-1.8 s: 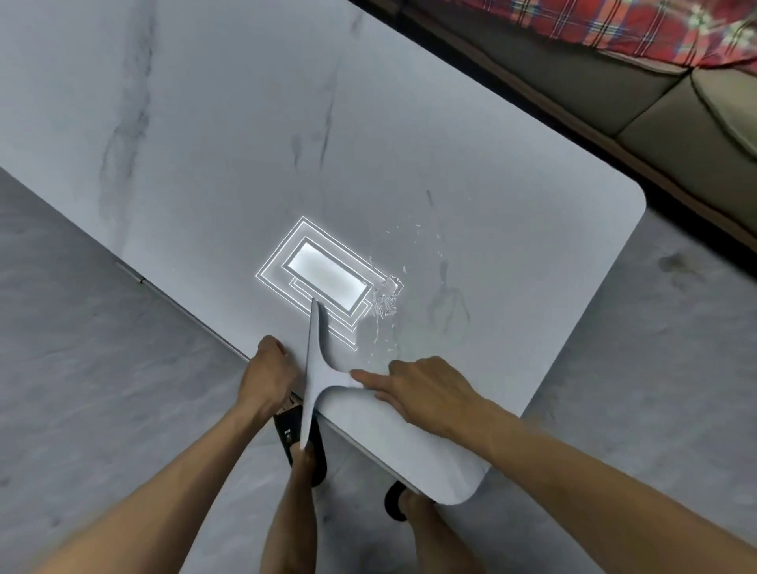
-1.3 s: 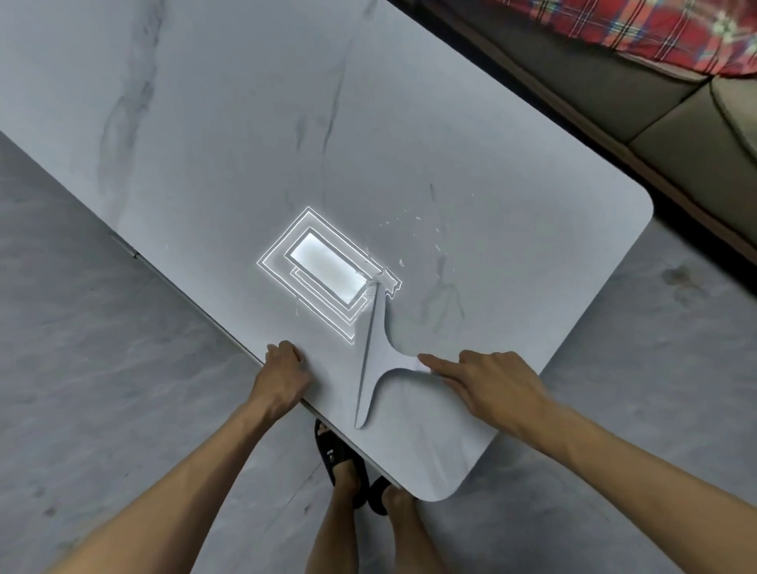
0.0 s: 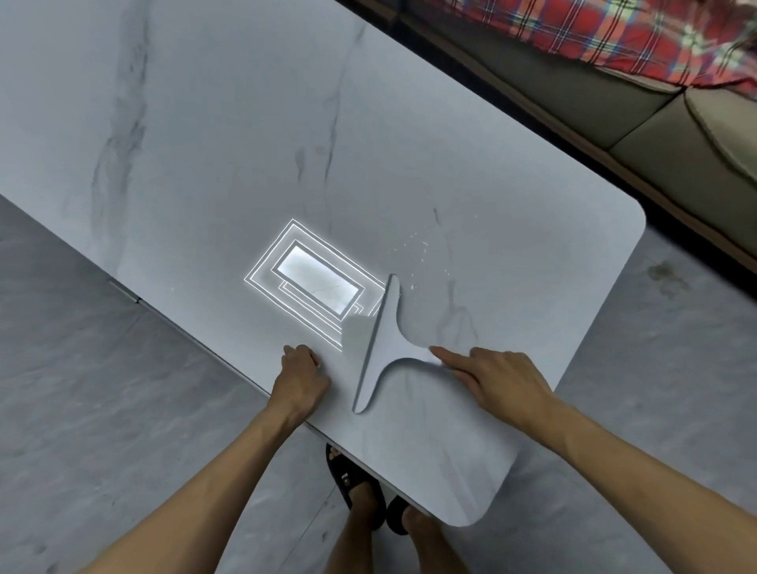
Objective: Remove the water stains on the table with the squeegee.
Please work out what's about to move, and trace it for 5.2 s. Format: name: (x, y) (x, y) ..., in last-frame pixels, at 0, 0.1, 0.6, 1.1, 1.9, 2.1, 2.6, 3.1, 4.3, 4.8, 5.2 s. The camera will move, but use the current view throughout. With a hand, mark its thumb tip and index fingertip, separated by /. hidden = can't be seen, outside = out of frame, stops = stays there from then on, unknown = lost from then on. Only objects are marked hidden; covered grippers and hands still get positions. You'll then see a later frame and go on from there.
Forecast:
white squeegee with grey handle: (402, 348) (422, 352) (456, 301) (554, 114) (495, 162) (473, 186) (514, 266) (457, 160) (557, 152) (578, 225) (532, 124)
left hand: (317, 379)/(318, 371) (324, 378)/(324, 372) (333, 352)/(334, 351) (384, 318)/(387, 320) (390, 318)/(388, 319) (392, 327)/(391, 321) (379, 335)/(381, 327) (359, 339)/(358, 336) (425, 322)/(426, 313) (438, 318)/(418, 306) (436, 310)/(413, 297)
right hand: (455, 367)/(435, 343) (471, 373)/(451, 348) (510, 314)/(494, 286) (562, 119)/(546, 130) (512, 196)/(506, 163) (492, 224)/(485, 190) (556, 289)/(535, 256) (469, 188)/(469, 160) (569, 179)/(566, 155) (612, 244)/(599, 227) (539, 159)/(530, 140)

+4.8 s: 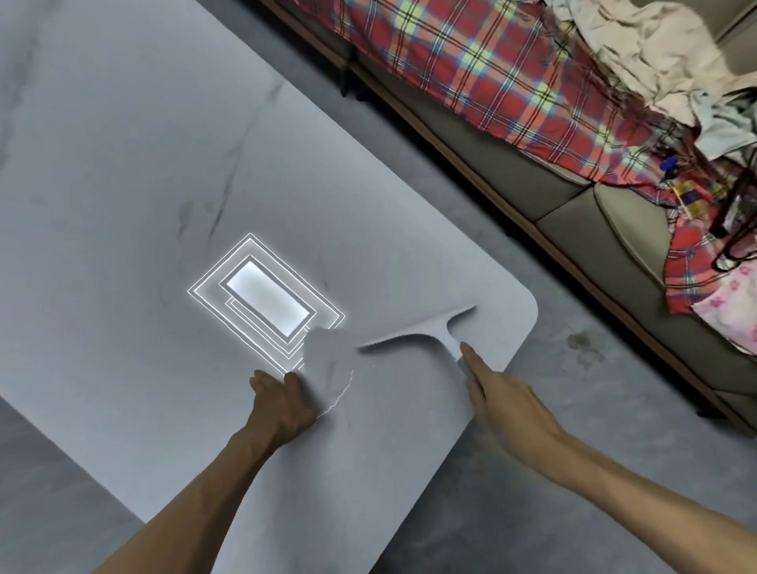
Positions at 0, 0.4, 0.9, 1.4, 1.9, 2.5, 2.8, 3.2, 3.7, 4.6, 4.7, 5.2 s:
white squeegee with grey handle: (441, 333) (415, 218) (387, 365) (466, 276) (510, 311) (418, 385) (414, 386) (342, 401) (323, 492) (143, 510) (200, 500) (298, 562)
left hand: (303, 406)/(290, 387) (305, 396)/(287, 375) (287, 403)/(288, 391) (291, 405)/(288, 389) (284, 408)/(280, 410) (207, 466)/(209, 458) (174, 503)/(179, 492) (169, 524)/(172, 515) (157, 550)/(163, 545) (112, 551)/(103, 534) (139, 554)/(136, 533) (197, 560)/(195, 543)
right hand: (466, 361)/(463, 336) (418, 255)/(415, 231) (430, 396)/(402, 355) (476, 320)/(480, 288) (511, 339)/(515, 315) (382, 461)/(426, 395) (398, 431)/(412, 387) (344, 469)/(351, 404) (341, 563)/(339, 493) (200, 521)/(178, 491) (247, 524)/(234, 488) outside/(330, 556)

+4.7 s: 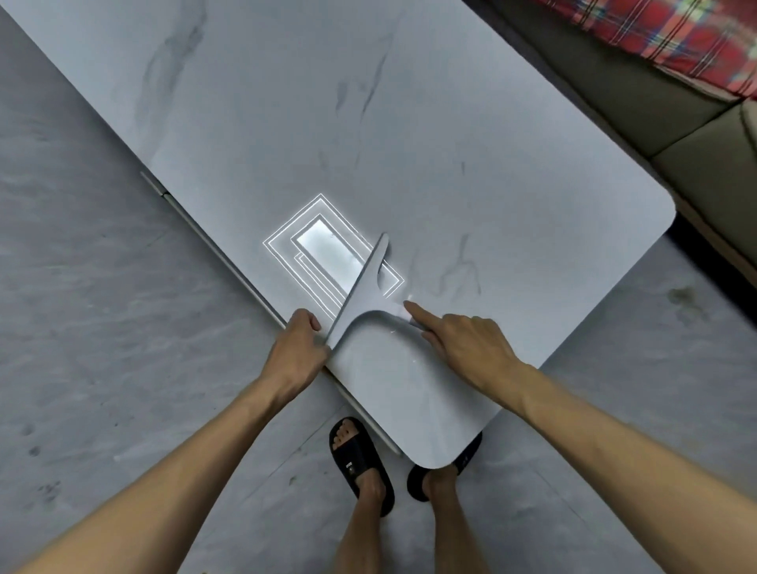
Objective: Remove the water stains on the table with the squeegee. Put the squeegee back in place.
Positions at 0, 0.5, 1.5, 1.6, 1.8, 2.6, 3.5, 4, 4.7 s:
white squeegee with grey handle: (380, 302) (461, 365) (505, 342) (522, 322) (555, 286) hidden hidden outside outside
left hand: (319, 348)/(317, 332) (360, 367)/(358, 355) (381, 343)/(381, 337) (397, 337)/(399, 337) (460, 339)/(454, 356) unknown
right hand: (421, 325)/(406, 299) (504, 404)/(492, 363) (565, 386)/(548, 341) (585, 378)/(579, 328) (617, 353)/(577, 360) unknown

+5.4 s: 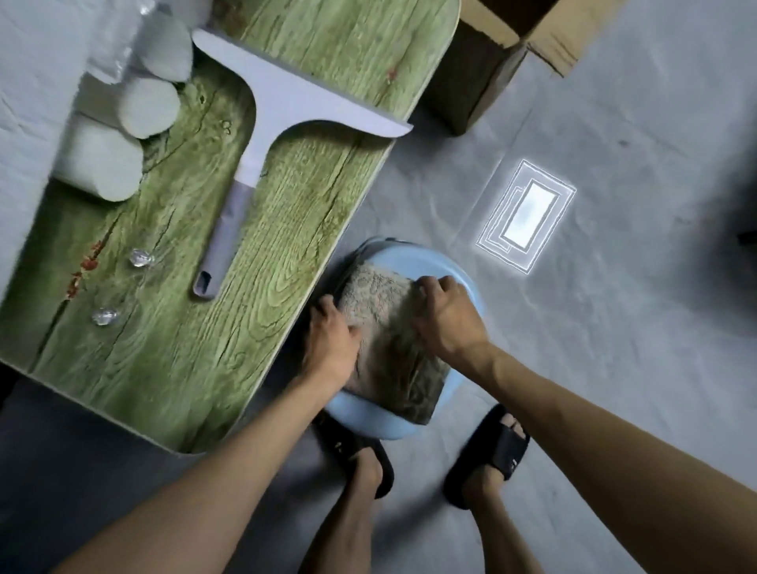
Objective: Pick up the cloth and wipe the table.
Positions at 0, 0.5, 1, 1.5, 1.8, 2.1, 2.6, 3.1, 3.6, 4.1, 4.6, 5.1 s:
grey-brown folded cloth: (390, 343) (417, 350) hidden hidden hidden outside outside outside outside outside outside outside
left hand: (358, 326)/(325, 301) (417, 343)/(395, 339) unknown
right hand: (417, 315)/(424, 285) (479, 346)/(473, 308) unknown

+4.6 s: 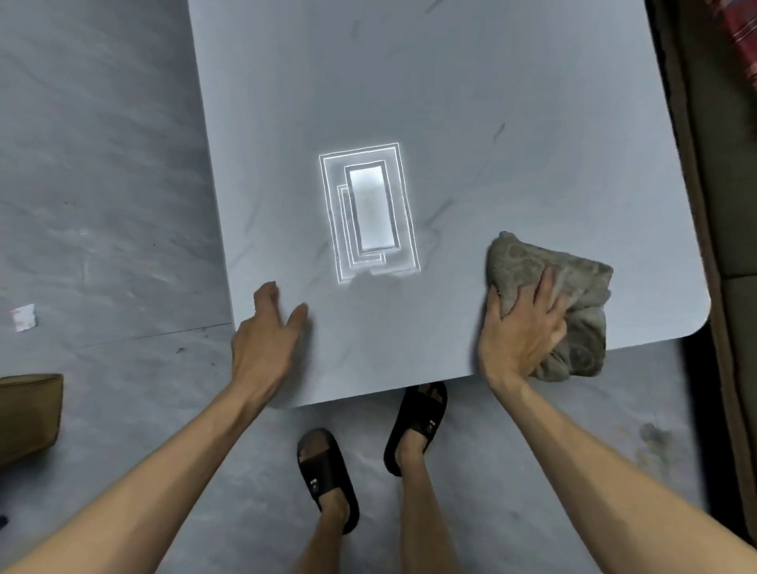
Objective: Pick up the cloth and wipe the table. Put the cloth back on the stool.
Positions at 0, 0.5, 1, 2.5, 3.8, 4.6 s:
grey-brown folded cloth: (550, 302) (319, 344) (538, 291) (245, 352) outside outside
left hand: (299, 304)/(272, 283) (240, 340)/(221, 324) (376, 346)/(361, 333) (166, 413)/(160, 392) outside outside
right hand: (496, 289)/(516, 292) (285, 414)/(291, 391) (517, 340)/(523, 322) (211, 403)/(222, 379) outside outside

